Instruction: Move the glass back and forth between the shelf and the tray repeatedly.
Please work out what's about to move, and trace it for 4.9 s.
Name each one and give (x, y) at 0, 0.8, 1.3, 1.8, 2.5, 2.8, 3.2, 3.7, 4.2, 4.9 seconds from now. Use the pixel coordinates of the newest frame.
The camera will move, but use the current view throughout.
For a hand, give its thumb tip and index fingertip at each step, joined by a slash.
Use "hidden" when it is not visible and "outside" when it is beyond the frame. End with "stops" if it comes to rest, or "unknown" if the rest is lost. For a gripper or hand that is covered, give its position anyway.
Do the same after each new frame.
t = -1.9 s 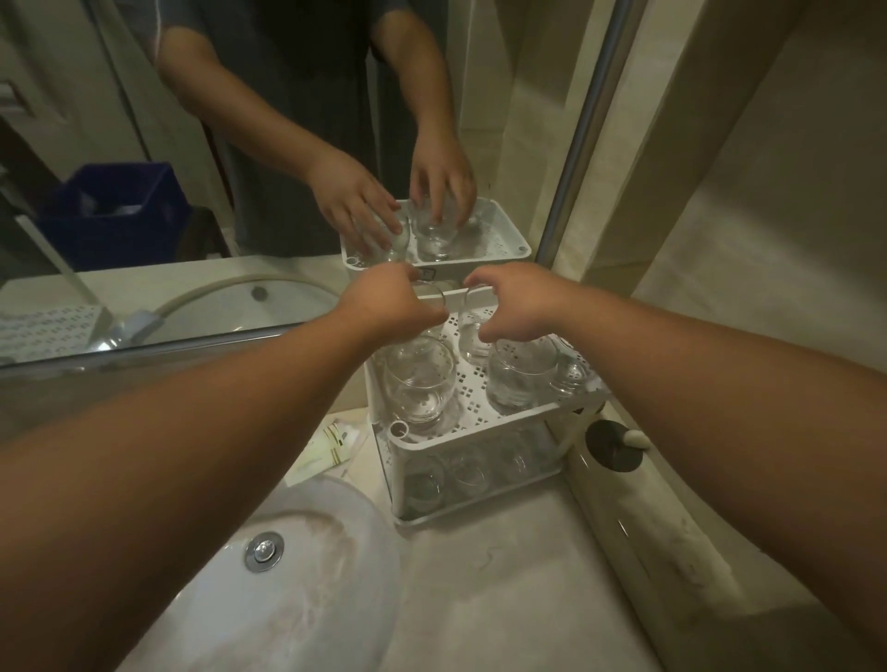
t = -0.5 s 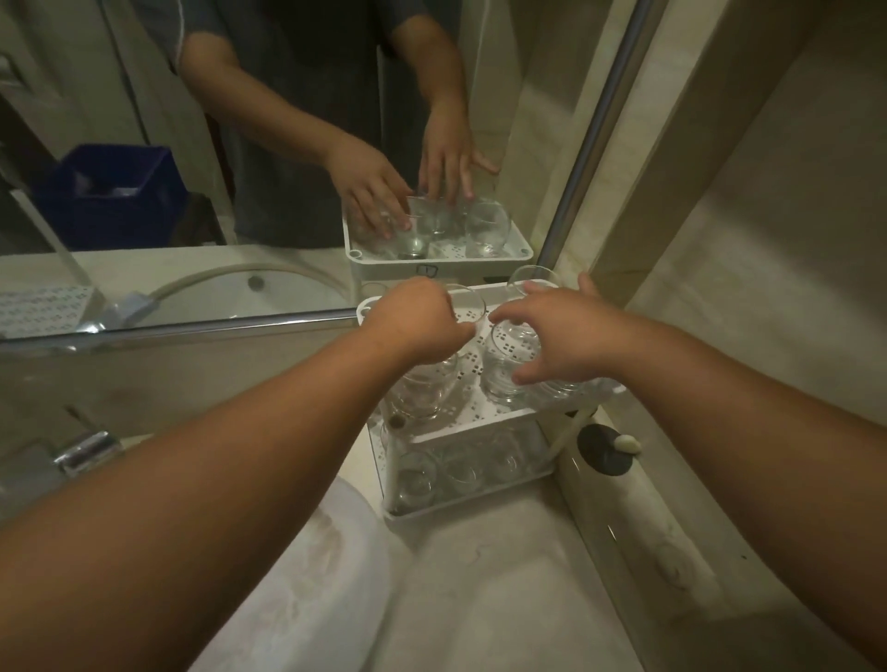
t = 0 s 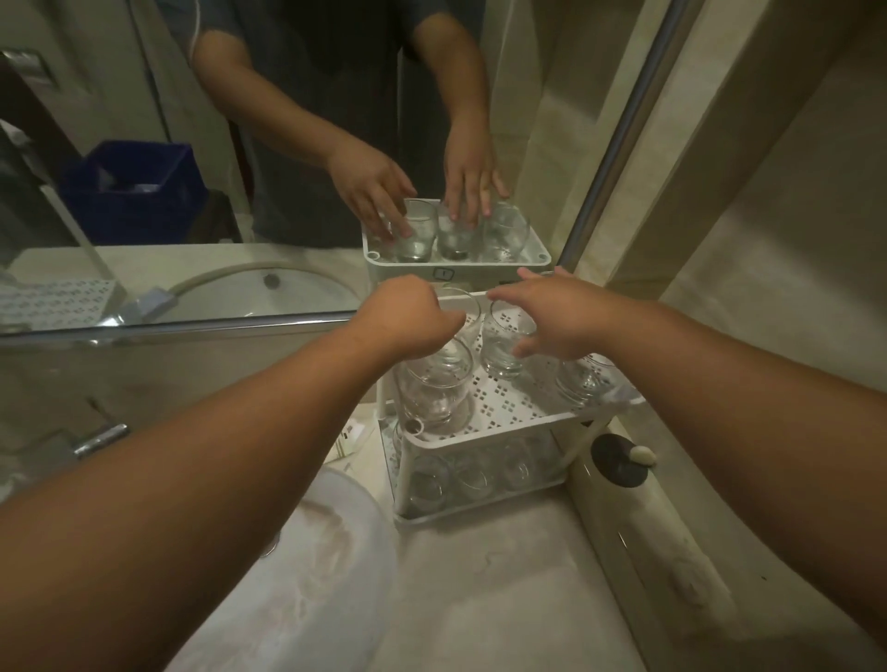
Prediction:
clear drinking glass: (437, 387) (437, 387) (437, 387) (437, 387) (437, 387) (451, 398) (501, 395) (544, 389) (546, 397) (552, 387)
clear drinking glass: (509, 337) (493, 298) (450, 314) (444, 310) stops
clear drinking glass: (583, 374) (583, 374) (583, 374) (583, 374) (575, 379) (549, 381) (552, 358) (558, 342) (538, 336) (539, 321)
clear drinking glass: (456, 321) (484, 359) (498, 343) stops
left hand: (458, 309)/(429, 331) (499, 335)/(471, 349) (461, 320)/(450, 310) (501, 346)/(481, 305) (498, 332)/(489, 309) (480, 395)/(457, 333) (517, 417)/(495, 325) (560, 417)/(509, 329) (558, 283)/(535, 276) (529, 293)/(532, 284)
right hand: (509, 351)/(483, 287) (486, 310)/(470, 260) (438, 316)/(448, 262) (482, 287)/(481, 251) (546, 366)/(560, 319) (517, 356)/(544, 314) (517, 337)/(570, 307) (542, 330)/(566, 314) (538, 359)/(573, 350) (545, 368)/(549, 390)

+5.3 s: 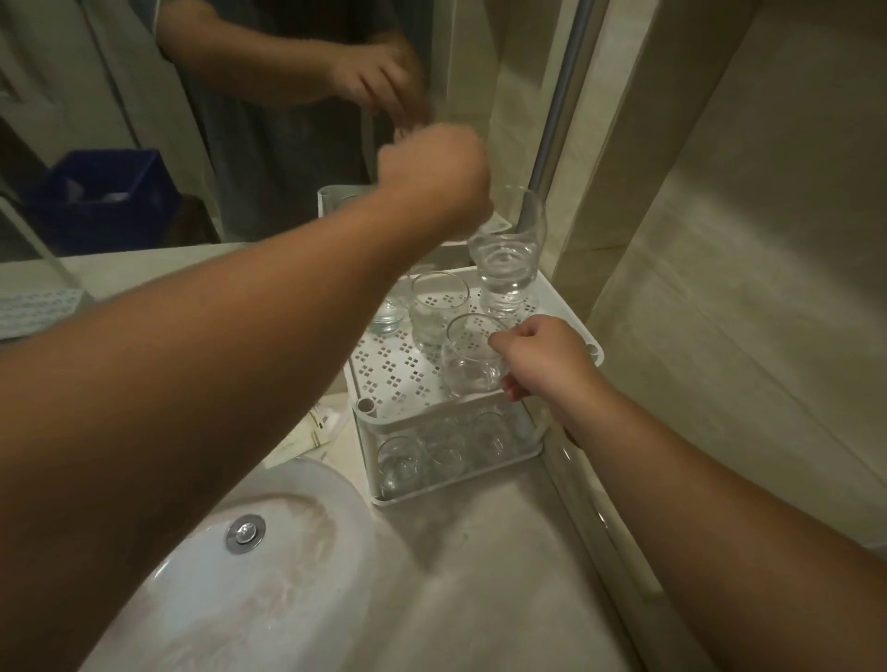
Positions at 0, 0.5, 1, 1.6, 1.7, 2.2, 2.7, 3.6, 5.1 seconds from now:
clear drinking glass: (474, 356) (470, 356) (469, 358) (513, 346) (528, 345) (557, 337) (553, 336) (547, 346) (547, 346)
clear drinking glass: (388, 309) (388, 309) (388, 309) (388, 309) (388, 309) (376, 286) stops
clear drinking glass: (506, 247) (394, 310) (398, 364) (402, 366) (405, 367) (405, 367) (405, 367) (416, 357) (417, 361)
clear drinking glass: (509, 290) (509, 290) (509, 290) (509, 290) (509, 290) (509, 290) (509, 290) (495, 276) (512, 261)
clear drinking glass: (438, 309) (438, 309) (438, 309) (438, 309) (438, 309) (438, 309) (438, 309) (438, 309) (441, 327)
left hand: (479, 191)/(466, 179) (371, 263)/(348, 260) (368, 332)/(346, 346) (389, 291)/(370, 305) (392, 285)/(388, 281) (393, 307)/(372, 233) (393, 308)/(371, 238) (450, 373)/(419, 307) (439, 390)/(416, 316)
right hand: (493, 338)/(501, 346) (494, 340)/(497, 360) (497, 333)/(488, 343) (537, 311)/(525, 326) (551, 308)/(543, 312) (583, 309)/(575, 328) (546, 294)/(559, 269) (500, 284)/(494, 226) (452, 329)/(446, 263)

